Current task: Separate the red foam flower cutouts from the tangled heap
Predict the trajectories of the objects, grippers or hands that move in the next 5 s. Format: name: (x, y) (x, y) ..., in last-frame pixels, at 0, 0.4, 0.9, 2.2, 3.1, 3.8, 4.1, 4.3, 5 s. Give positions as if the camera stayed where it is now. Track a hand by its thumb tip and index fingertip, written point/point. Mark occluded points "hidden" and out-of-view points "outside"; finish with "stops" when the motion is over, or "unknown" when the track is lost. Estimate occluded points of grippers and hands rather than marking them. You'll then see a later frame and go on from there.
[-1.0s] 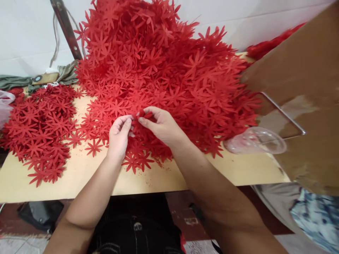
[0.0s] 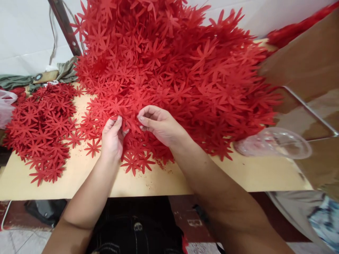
stack of red foam flower cutouts: (129, 123) (120, 121) (123, 123) (129, 116) (142, 107) (142, 105) (136, 108) (136, 112) (134, 113)
red foam flower cutout: hidden (142, 113) (158, 90) hidden hidden hidden hidden hidden hidden
left hand: (124, 116)/(119, 119) (114, 117)/(113, 118) (117, 119)/(119, 117) (122, 116)/(120, 118) (103, 102)/(94, 91) (137, 101)/(130, 107) (99, 99)/(93, 99) (102, 104)/(89, 95) (106, 108)/(105, 104)
right hand: (137, 119)/(141, 118) (146, 108)/(153, 110) (165, 87)/(165, 80) (125, 123)/(129, 113) (144, 104)/(146, 116) (147, 103)/(143, 118) (131, 114)/(136, 120) (132, 113)/(140, 122) (129, 121)/(133, 125)

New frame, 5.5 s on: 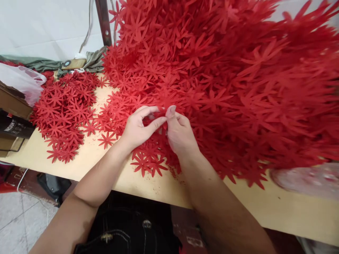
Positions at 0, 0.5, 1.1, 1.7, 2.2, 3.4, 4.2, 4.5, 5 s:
stack of red foam flower cutouts: (165, 107) (159, 109) (154, 115) (159, 115) (154, 115) (172, 107) (173, 104) (169, 105) (163, 109)
left hand: (169, 118)/(164, 113) (125, 96)/(121, 93) (146, 105)/(144, 105) (160, 113)/(159, 109) (139, 101)/(133, 97) (148, 101)/(142, 112) (141, 103)/(144, 100) (170, 119)/(167, 114) (129, 98)/(130, 106)
right hand: (171, 107)/(164, 124) (157, 115)/(158, 122) (154, 117)/(155, 124) (165, 109)/(160, 121) (152, 118)/(150, 123) (166, 111)/(167, 104) (168, 106)/(166, 113) (172, 105)/(176, 124) (161, 113)/(158, 118)

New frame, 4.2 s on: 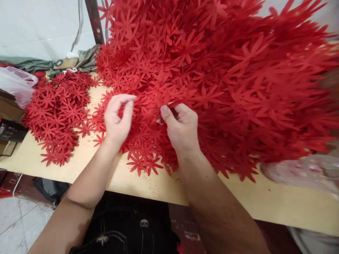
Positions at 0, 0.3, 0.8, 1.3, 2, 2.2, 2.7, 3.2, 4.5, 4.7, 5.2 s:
stack of red foam flower cutouts: (164, 103) (161, 104) (155, 108) (154, 109) (151, 113) (154, 107) (151, 113) (151, 107) (162, 107) (159, 109) (155, 105)
left hand: (132, 103)/(136, 99) (162, 118)/(159, 113) (121, 98)/(123, 106) (134, 105)/(138, 99) (119, 99)/(108, 88) (152, 113)/(153, 107) (145, 105)/(147, 111) (153, 110)/(149, 115) (114, 93)/(113, 98) (124, 99)/(112, 88) (151, 112)/(151, 108)
right hand: (160, 105)/(158, 112) (163, 104)/(169, 123) (152, 113)/(151, 117) (154, 110)/(157, 122) (151, 113)/(162, 126) (153, 111)/(162, 125) (152, 112)/(151, 122) (149, 112)/(150, 117) (160, 108)/(159, 107) (156, 110)/(154, 109) (155, 109)/(153, 107)

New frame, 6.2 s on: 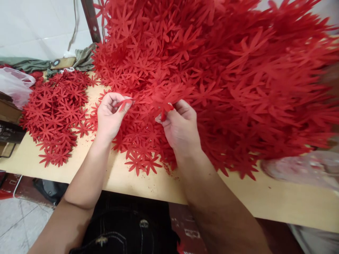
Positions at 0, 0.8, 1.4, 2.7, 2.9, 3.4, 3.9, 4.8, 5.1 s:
stack of red foam flower cutouts: (164, 104) (156, 103) (168, 100) (172, 98) (174, 97) (159, 104) (169, 99) (154, 106) (146, 109)
left hand: (134, 103)/(124, 104) (152, 110)/(146, 115) (123, 95)/(115, 100) (134, 100)/(128, 100) (140, 104)/(132, 100) (149, 109)/(137, 108) (114, 95)/(108, 93) (147, 106)/(144, 105) (143, 103)/(137, 108)
right hand: (163, 103)/(166, 103) (155, 106)/(153, 108) (167, 102)/(164, 101) (170, 98)/(169, 102) (167, 101)/(166, 101) (154, 107)/(156, 109) (164, 101)/(162, 101) (148, 111)/(142, 117) (141, 118)/(137, 117)

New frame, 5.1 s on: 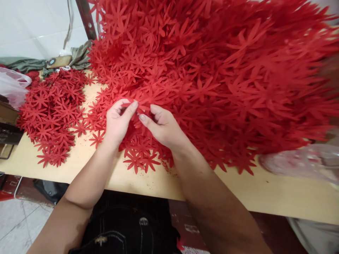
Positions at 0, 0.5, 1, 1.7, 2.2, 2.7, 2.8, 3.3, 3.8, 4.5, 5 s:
stack of red foam flower cutouts: (142, 107) (151, 101) (150, 105) (148, 104) (148, 102) (151, 105) (151, 102) (164, 102) (172, 93) (156, 101) (154, 104)
left hand: (139, 101)/(133, 106) (119, 94)/(117, 101) (149, 110)/(147, 108) (140, 105)/(135, 98) (144, 106)/(139, 108) (121, 100)/(123, 94) (138, 106)/(140, 100) (158, 119)/(150, 107) (139, 103)/(132, 105) (140, 108)/(138, 94) (151, 111)/(149, 108)
right hand: (137, 116)/(134, 115) (149, 104)/(158, 118) (147, 109)/(144, 117) (144, 106)/(146, 110) (145, 107)/(146, 114) (147, 106)/(150, 105) (148, 105)/(150, 105) (166, 95)/(165, 98) (170, 94)/(172, 96) (156, 99)/(162, 113) (154, 101)/(155, 113)

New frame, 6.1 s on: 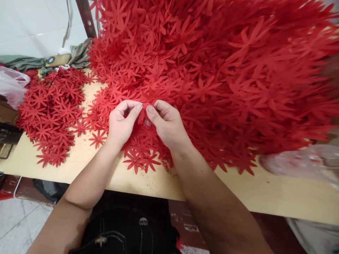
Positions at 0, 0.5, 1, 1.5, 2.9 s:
stack of red foam flower cutouts: (148, 104) (149, 106) (158, 104) (154, 105) hidden
left hand: (147, 106)/(143, 109) (116, 98)/(110, 86) (126, 97)/(129, 99) (158, 115)/(152, 105) (80, 114)/(87, 110)
right hand: (146, 106)/(152, 118) (150, 105)/(151, 105) (158, 100)/(158, 106) (153, 101)/(155, 112) (196, 97)/(200, 86)

